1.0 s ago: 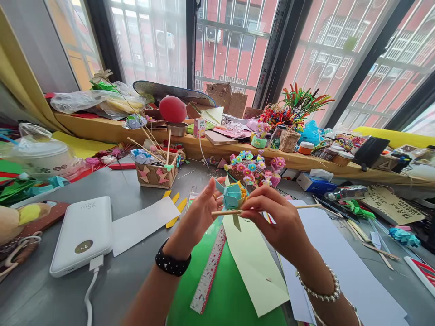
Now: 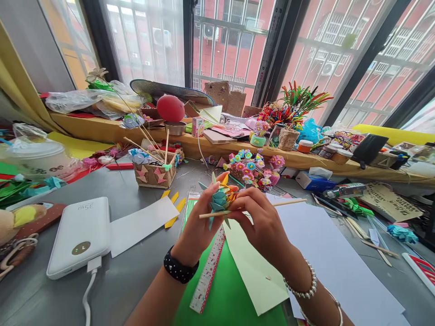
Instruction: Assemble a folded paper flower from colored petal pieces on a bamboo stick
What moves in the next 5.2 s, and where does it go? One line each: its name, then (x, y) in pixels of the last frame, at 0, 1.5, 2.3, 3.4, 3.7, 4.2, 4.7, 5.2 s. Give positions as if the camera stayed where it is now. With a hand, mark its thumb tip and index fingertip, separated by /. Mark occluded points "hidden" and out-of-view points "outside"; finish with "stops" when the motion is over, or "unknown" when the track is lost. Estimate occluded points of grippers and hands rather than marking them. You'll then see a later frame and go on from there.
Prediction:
bamboo stick: (253, 208) (254, 208) (256, 207) (257, 214) (252, 217) (253, 218) (255, 216) (259, 212)
left hand: (225, 195)/(224, 185) (218, 187)/(220, 170) (219, 187)/(227, 171) (216, 185)/(225, 174) (216, 185)/(228, 182) (227, 191)/(228, 198) (229, 208)/(230, 172) (235, 224)/(219, 163)
right hand: (231, 209)/(230, 212) (231, 211)/(232, 212) (232, 211)/(235, 214) (234, 216)/(237, 209) (235, 212)/(233, 219) (238, 211)/(236, 220) (241, 208)/(238, 216) (243, 209)/(238, 213)

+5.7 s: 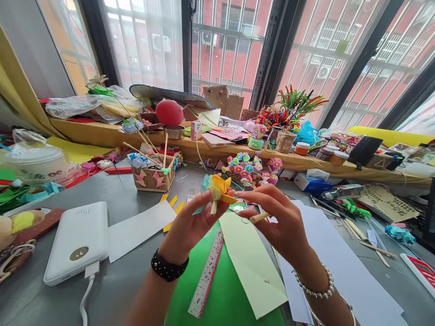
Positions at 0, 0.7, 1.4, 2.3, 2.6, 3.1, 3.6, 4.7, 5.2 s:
multicolored folded paper flower: (219, 190) (231, 192) (239, 187) (250, 184) (249, 183) (241, 197) (245, 198) (242, 194) (240, 196)
bamboo stick: (266, 215) (276, 196) (290, 200) (301, 195) (302, 197) (292, 196) (286, 202) (263, 241) (258, 234)
left hand: (215, 192)/(219, 184) (219, 188)/(239, 193) (229, 191)/(241, 205) (237, 202)/(237, 210) (231, 201)/(232, 203) (219, 194)/(222, 205) (222, 197)/(224, 194) (234, 207)/(236, 204) (233, 206)/(237, 205)
right hand: (243, 211)/(238, 197) (253, 195)/(250, 197) (266, 190)/(264, 194) (285, 182)/(281, 186) (280, 186)/(278, 189) (262, 194)/(260, 187) (261, 194)/(255, 187) (247, 210)/(242, 204) (242, 209)/(237, 204)

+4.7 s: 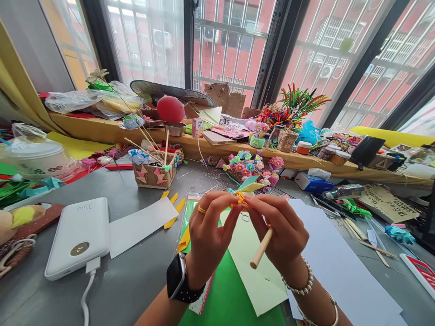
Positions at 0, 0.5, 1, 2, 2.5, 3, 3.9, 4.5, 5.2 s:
multicolored folded paper flower: (245, 192) (243, 194) (243, 209) (246, 232) (239, 235) (236, 230) (234, 213) (235, 216) (237, 216)
bamboo stick: (266, 239) (262, 232) (272, 223) (265, 208) (267, 201) (264, 202) (257, 221) (263, 202) (262, 222)
left hand: (237, 205)/(239, 202) (236, 204)/(240, 203) (238, 211)/(243, 213) (245, 222)/(244, 222) (244, 220)/(239, 218) (242, 217)/(237, 215) (231, 205)/(233, 211) (232, 209)/(234, 208) (233, 206)/(233, 203)
right hand: (250, 208)/(245, 201) (245, 207)/(241, 201) (251, 210)/(248, 208) (247, 220)/(251, 219) (246, 218)/(246, 217) (245, 217)/(246, 216) (246, 209)/(246, 215) (244, 206)/(244, 207) (248, 206)/(246, 212)

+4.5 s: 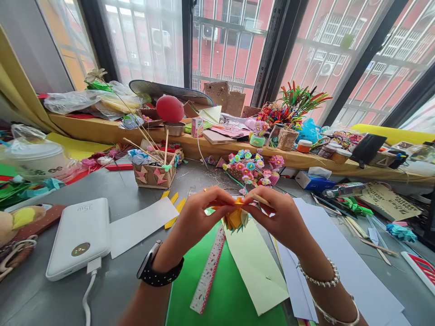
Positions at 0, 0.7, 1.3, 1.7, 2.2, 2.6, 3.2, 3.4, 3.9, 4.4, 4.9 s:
multicolored folded paper flower: (235, 216) (237, 215) (236, 211) (237, 212) (239, 200) (240, 206) (242, 204) (235, 222) (229, 223) (230, 222) (223, 201)
bamboo stick: (263, 201) (262, 222) (260, 204) (265, 206) (265, 195) (265, 199) (262, 204) (264, 221) (267, 227) (271, 233) (269, 198)
left hand: (233, 209)/(235, 207) (233, 205)/(233, 202) (247, 220)/(244, 200) (248, 218)/(245, 204) (241, 213)/(239, 191) (246, 219)/(243, 196) (231, 196)/(243, 193) (236, 199)/(240, 201) (236, 198)/(232, 204) (237, 197)/(232, 203) (225, 191)/(222, 189)
right hand: (245, 206)/(245, 206) (249, 206)/(246, 211) (250, 203)/(242, 197) (248, 205)/(242, 206) (255, 197)/(249, 194) (256, 203)/(244, 196) (258, 201)/(248, 198) (252, 208)/(242, 208) (246, 213)/(240, 214) (250, 218)/(242, 219) (256, 197)/(249, 197)

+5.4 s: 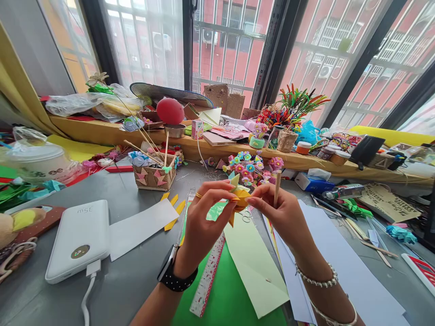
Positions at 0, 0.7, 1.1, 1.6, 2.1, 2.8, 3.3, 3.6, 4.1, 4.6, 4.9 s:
multicolored folded paper flower: (237, 197) (240, 197) (238, 198) (230, 200) (228, 193) (236, 196) (246, 188) (240, 194) (241, 193) (236, 193) (238, 195)
bamboo stick: (276, 197) (269, 213) (270, 226) (293, 196) (269, 195) (266, 212) (283, 205) (288, 205) (290, 205) (270, 208) (269, 212)
left hand: (233, 205)/(237, 201) (244, 217)/(226, 172) (243, 218)/(237, 186) (240, 220)/(231, 188) (235, 208)/(229, 176) (241, 213)/(237, 184) (234, 206)/(227, 178) (235, 206)/(238, 201) (233, 205)/(236, 202) (233, 204)/(237, 205) (235, 209)/(242, 209)
right hand: (247, 199)/(252, 201) (252, 209)/(249, 214) (252, 209)/(247, 216) (301, 202)/(273, 199) (270, 198)/(259, 189) (246, 212)/(245, 211) (254, 201)/(248, 202) (248, 204)/(243, 206) (247, 207)/(239, 208) (242, 205)/(241, 207) (243, 205)/(244, 212)

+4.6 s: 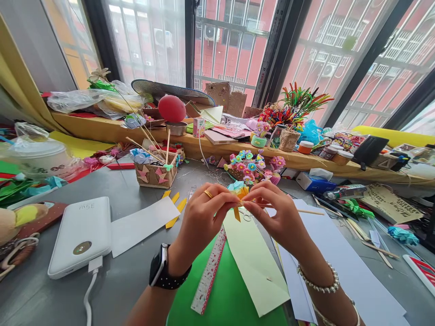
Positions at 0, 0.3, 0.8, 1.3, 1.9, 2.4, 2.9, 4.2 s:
bamboo stick: (273, 207) (272, 211) (272, 211) (271, 209) (274, 205) (272, 211) (271, 209) (299, 207)
left hand: (235, 203)/(240, 203) (238, 207)/(244, 208) (239, 209)/(247, 210) (243, 212)/(234, 179) (247, 206)/(236, 190) (245, 206)/(239, 183) (246, 209)/(243, 183) (234, 202)/(238, 200)

